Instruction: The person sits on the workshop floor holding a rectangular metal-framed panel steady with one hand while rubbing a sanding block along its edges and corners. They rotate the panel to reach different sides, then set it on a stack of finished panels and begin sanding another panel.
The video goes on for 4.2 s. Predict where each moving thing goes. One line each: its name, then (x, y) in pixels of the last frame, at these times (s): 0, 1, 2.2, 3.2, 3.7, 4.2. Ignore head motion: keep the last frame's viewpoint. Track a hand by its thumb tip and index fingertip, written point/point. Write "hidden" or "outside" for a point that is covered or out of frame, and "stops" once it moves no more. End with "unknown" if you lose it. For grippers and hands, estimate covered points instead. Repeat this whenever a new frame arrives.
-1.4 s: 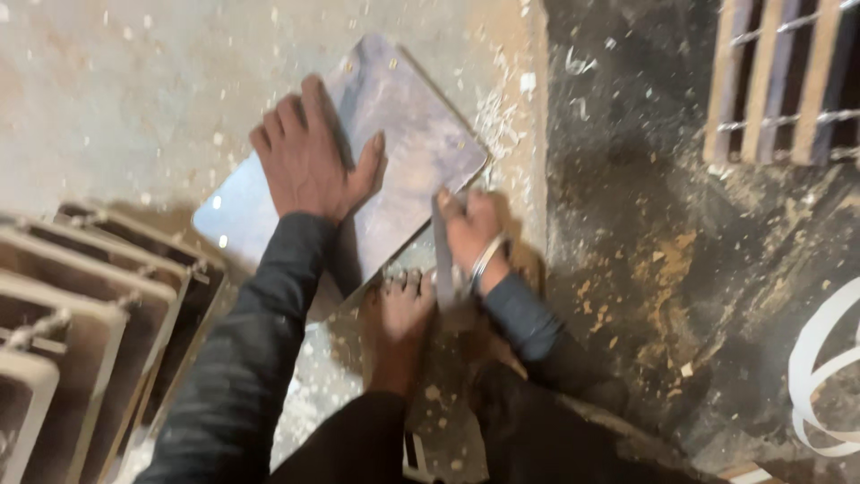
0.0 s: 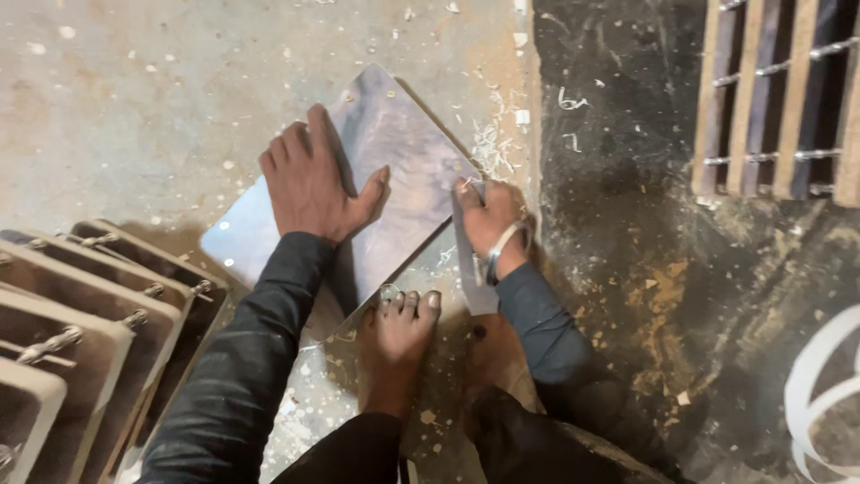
marble-patterned rectangular panel: (347, 199) (340, 223) stops
flat gray metal scraper blade: (472, 251) (483, 283) (501, 280) (509, 262) (509, 264) (511, 245)
left hand: (404, 151)/(316, 70) (423, 151)/(352, 106) (419, 156)/(350, 114) (419, 158)/(352, 118) (419, 162)/(351, 119) (425, 169)/(353, 117)
right hand: (444, 161)/(468, 185) (456, 221)/(470, 219) (462, 218)/(466, 214) (459, 211)/(453, 191) (464, 214)/(467, 203) (457, 206)/(462, 196)

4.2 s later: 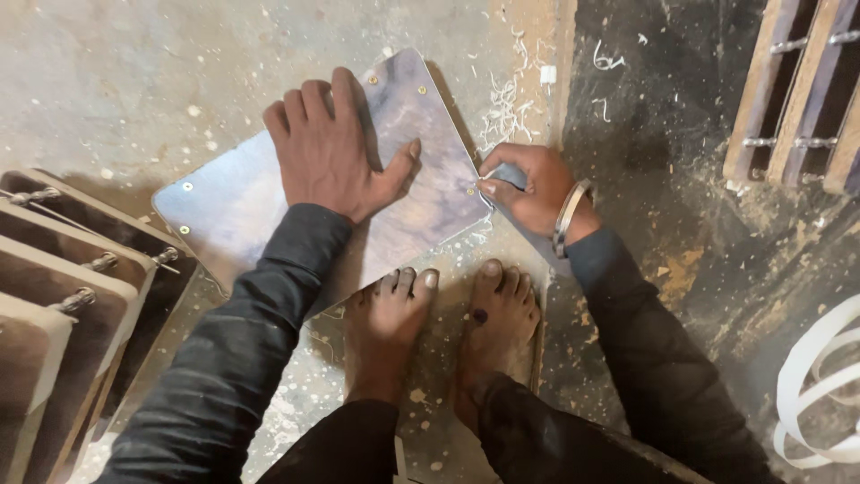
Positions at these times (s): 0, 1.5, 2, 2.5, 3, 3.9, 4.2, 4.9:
flat gray metal scraper blade: (523, 225) (517, 236) (516, 214) (495, 192) (489, 179) (501, 191) (477, 143) (467, 245)
left hand: (432, 131)/(347, 60) (433, 121)/(346, 60) (433, 120)/(348, 65) (435, 120)/(348, 58) (436, 115)/(351, 63) (438, 113)/(351, 58) (436, 123)/(354, 69) (458, 123)/(425, 67)
right hand: (465, 176)/(471, 164) (470, 172)/(475, 161) (470, 162)/(474, 151) (453, 143)/(466, 134) (441, 137)/(457, 123) (452, 147)/(459, 135) (419, 95)/(434, 77) (462, 197)/(461, 184)

